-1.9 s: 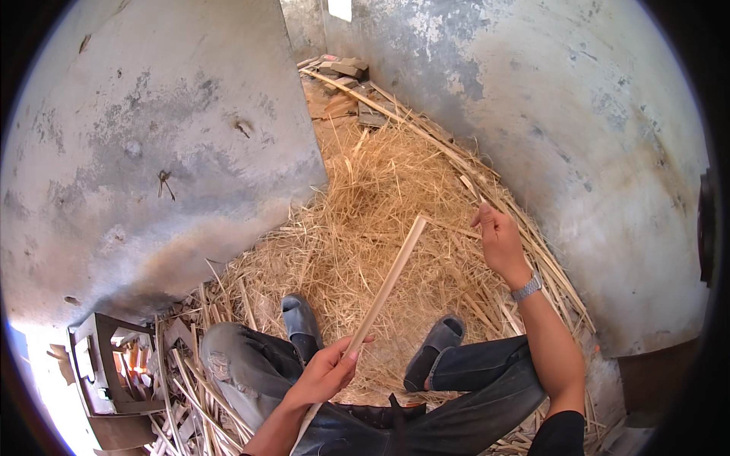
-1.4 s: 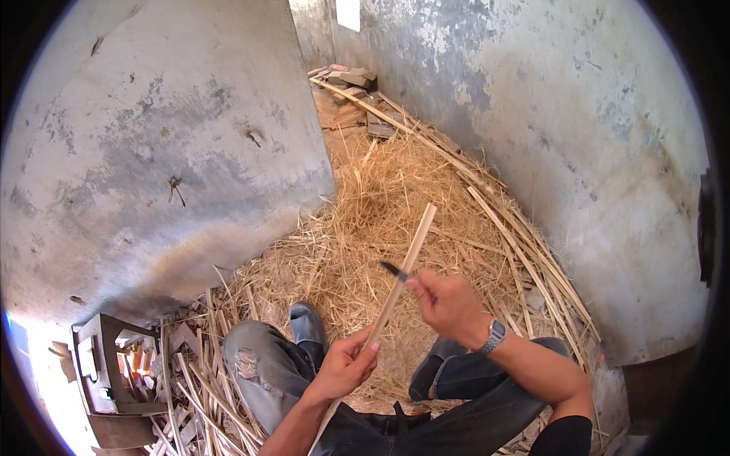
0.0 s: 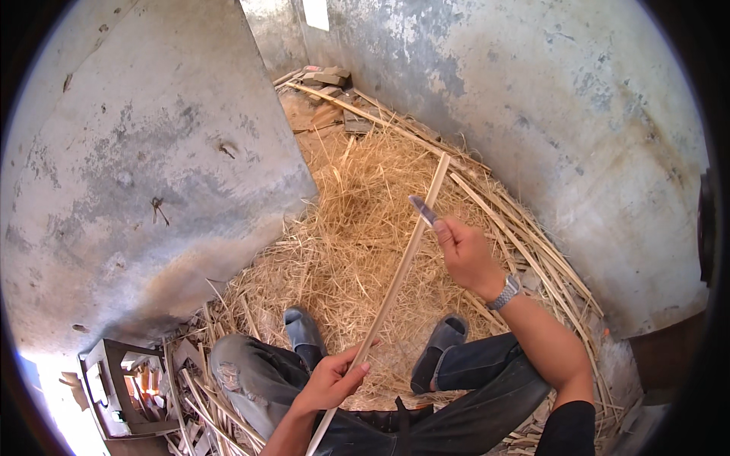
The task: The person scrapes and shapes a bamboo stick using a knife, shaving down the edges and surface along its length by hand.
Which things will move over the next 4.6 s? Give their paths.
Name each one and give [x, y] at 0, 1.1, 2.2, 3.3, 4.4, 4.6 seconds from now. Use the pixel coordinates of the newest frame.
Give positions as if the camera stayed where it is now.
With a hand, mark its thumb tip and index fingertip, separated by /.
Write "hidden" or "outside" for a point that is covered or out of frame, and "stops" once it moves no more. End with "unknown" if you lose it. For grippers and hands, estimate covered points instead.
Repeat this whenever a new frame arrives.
long split bamboo strip: [379, 319] [381, 306] [270, 200] [352, 192] [367, 167] [368, 168]
knife with pink handle: [433, 220] [418, 235] [441, 269] [402, 270] [376, 240] [360, 291]
left hand: [369, 367]/[378, 345] [366, 355]/[381, 336] [272, 234]/[259, 183] [357, 177]/[386, 176] [381, 112]/[416, 122] [379, 109]/[415, 120]
right hand: [437, 227]/[443, 242] [424, 240]/[433, 258] [425, 297]/[435, 292] [397, 278]/[414, 282] [377, 248]/[401, 260] [365, 282]/[391, 289]

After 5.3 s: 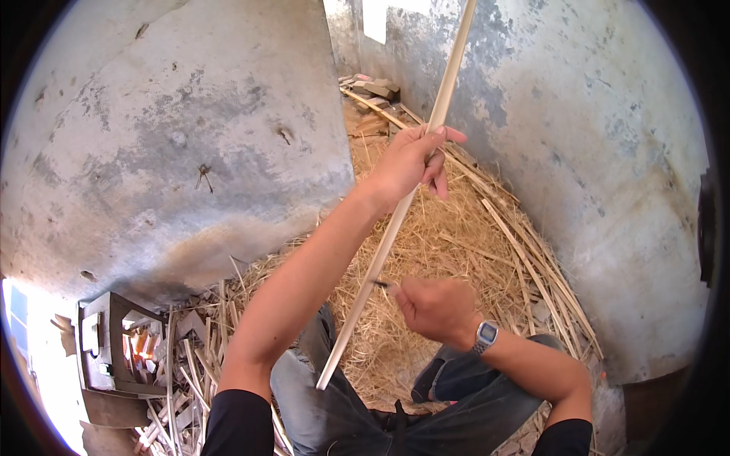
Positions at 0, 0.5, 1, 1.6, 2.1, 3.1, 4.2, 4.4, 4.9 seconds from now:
long split bamboo strip: [420, 171] [400, 177] [382, 184] [352, 186] [369, 180] [493, 170] [483, 169] [485, 172] [501, 190]
knife with pink handle: [390, 286] [384, 282] [358, 334] [349, 357] [389, 318] [481, 218] [423, 279] [452, 244] [517, 200]
left hand: [439, 125]/[461, 141] [425, 122]/[447, 136] [404, 107]/[431, 117] [361, 97]/[385, 91] [365, 98]/[403, 97] [422, 289]/[421, 310] [392, 289]/[388, 312] [386, 295]/[383, 315] [378, 312]/[375, 328]
right hand: [397, 283]/[416, 292] [384, 293]/[405, 303] [356, 337]/[378, 339] [346, 358]/[366, 356] [368, 351]/[371, 327] [465, 218]/[469, 232] [419, 284]/[435, 291] [445, 250]/[457, 267] [515, 199]/[517, 225]

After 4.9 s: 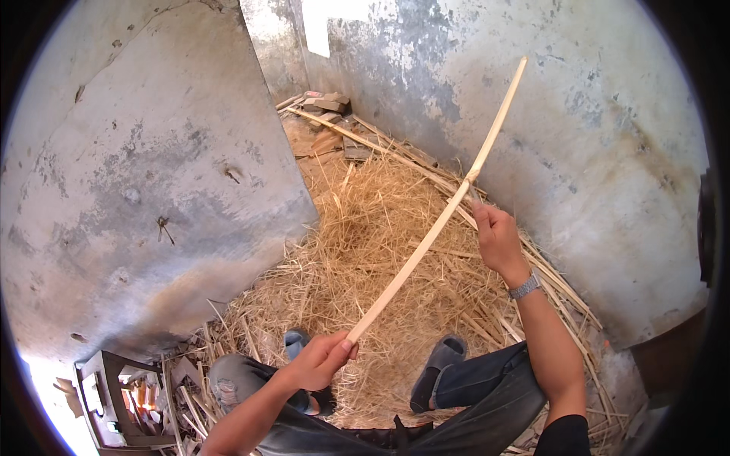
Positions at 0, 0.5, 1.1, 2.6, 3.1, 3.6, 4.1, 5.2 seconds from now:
long split bamboo strip: [459, 196] [454, 173] [370, 319] [351, 316] [342, 313] [332, 317] [347, 331] [353, 328]
knife with pink handle: [478, 203] [454, 261] [423, 285] [470, 207] [407, 263] [426, 240] [467, 222] [440, 240]
left hand: [350, 342]/[351, 358] [382, 354]/[386, 342] [367, 325]/[358, 310] [346, 321]/[344, 341] [338, 320]/[340, 339] [327, 325]/[328, 345] [337, 338]/[337, 354] [355, 332]/[353, 319]
right hand: [474, 203]/[482, 228] [427, 256]/[429, 252] [426, 288]/[424, 286] [455, 216]/[459, 230] [405, 272]/[413, 274] [431, 249]/[436, 255] [449, 221]/[448, 227] [428, 255]/[440, 266]

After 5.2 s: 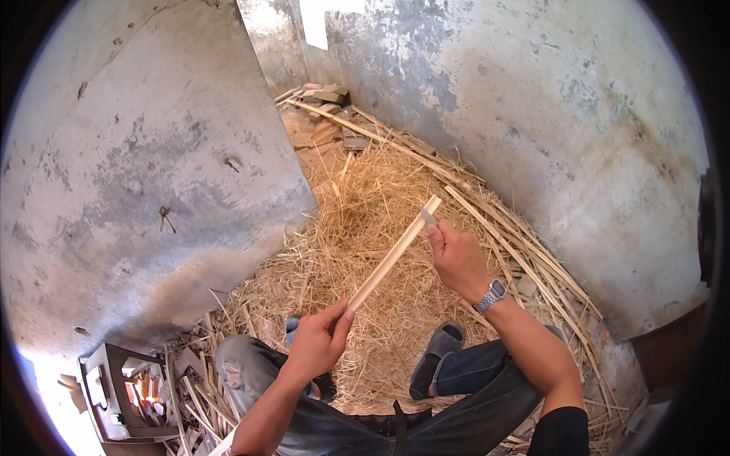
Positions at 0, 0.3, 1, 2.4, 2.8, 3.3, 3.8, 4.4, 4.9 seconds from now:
long split bamboo strip: [348, 311] [337, 310] [338, 314] [336, 310] [333, 312] [343, 311] [347, 316] [352, 334] [377, 316]
knife with pink handle: [433, 223] [394, 257] [414, 239] [382, 281] [419, 232] [426, 234] [428, 226] [483, 215] [507, 213]
left hand: [350, 314]/[348, 302] [342, 316]/[339, 303] [340, 323]/[336, 311] [338, 312]/[337, 307] [337, 315]/[336, 312] [345, 314]/[342, 312] [346, 319]/[346, 315] [346, 351]/[343, 327] [325, 375]/[326, 358]
right hand: [421, 238]/[434, 250] [400, 260]/[412, 268] [416, 244]/[431, 259] [387, 277]/[404, 284] [418, 237]/[431, 257] [428, 234]/[421, 249] [423, 235]/[419, 246] [470, 190]/[466, 200] [510, 177]/[496, 186]

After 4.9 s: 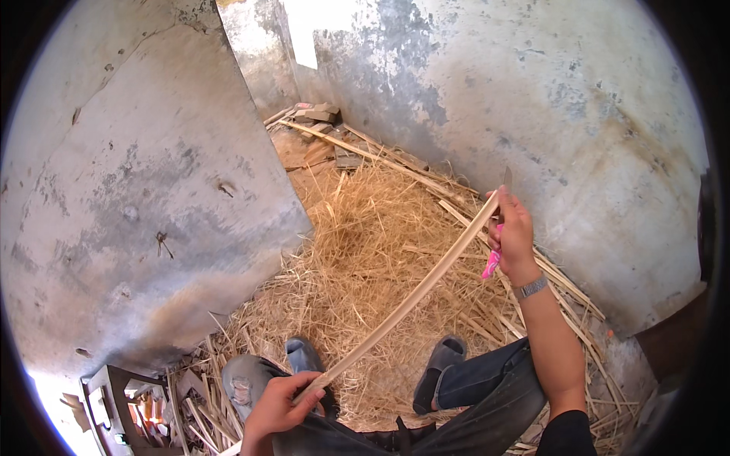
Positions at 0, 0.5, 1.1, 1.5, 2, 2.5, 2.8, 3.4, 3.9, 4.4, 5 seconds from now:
long split bamboo strip: [374, 336] [360, 343] [330, 345] [339, 334] [337, 320] [354, 303] [369, 291] [297, 259] [277, 309] [304, 207] [353, 206]
knife with pink handle: [500, 226] [465, 211] [390, 265] [376, 260] [354, 276] [401, 255] [436, 244] [492, 372] hidden hidden hidden
left hand: [325, 395]/[326, 378] [334, 377]/[334, 362] [329, 362]/[324, 351] [339, 346]/[334, 339] [337, 335]/[334, 327] [330, 382]/[339, 367] [312, 387]/[319, 385] [261, 348]/[254, 330] [279, 315]/[285, 301] [320, 229]/[317, 232] [346, 140]/[309, 118]
right hand: [501, 190]/[488, 200] [470, 206]/[475, 230] [394, 270]/[405, 286] [378, 274]/[378, 277] [355, 278]/[370, 290] [369, 250]/[383, 258] [406, 231]/[415, 249] [482, 375]/[491, 367] [482, 400]/[499, 389] [473, 396]/[492, 389] [473, 393]/[491, 391]

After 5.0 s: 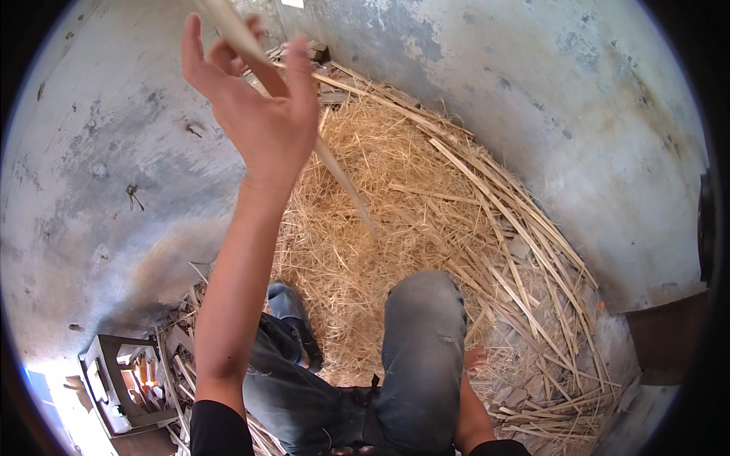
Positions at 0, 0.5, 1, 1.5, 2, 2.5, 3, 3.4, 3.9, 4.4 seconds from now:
long split bamboo strip: [297, 116] [268, 124] [254, 137] [256, 146] [231, 162] [227, 166] [228, 165] [231, 164] [223, 174] [235, 160]
left hand: [284, 34]/[237, 15] [228, 51]/[236, 54] [214, 67]/[220, 71] [210, 80]/[215, 81] [177, 107]/[183, 109] [171, 114]/[178, 116] [174, 115]/[178, 116] [183, 111]/[188, 112] [172, 127]/[177, 124] [190, 109]/[196, 107]
right hand: [459, 347]/[478, 346] [449, 352]/[461, 348] [441, 367]/[463, 353] [444, 393]/[464, 383] [426, 424]/[439, 414] [462, 404]/[471, 413] [483, 394]/[494, 398] [474, 394]/[482, 398] [472, 387]/[497, 385] [423, 372]/[446, 355]

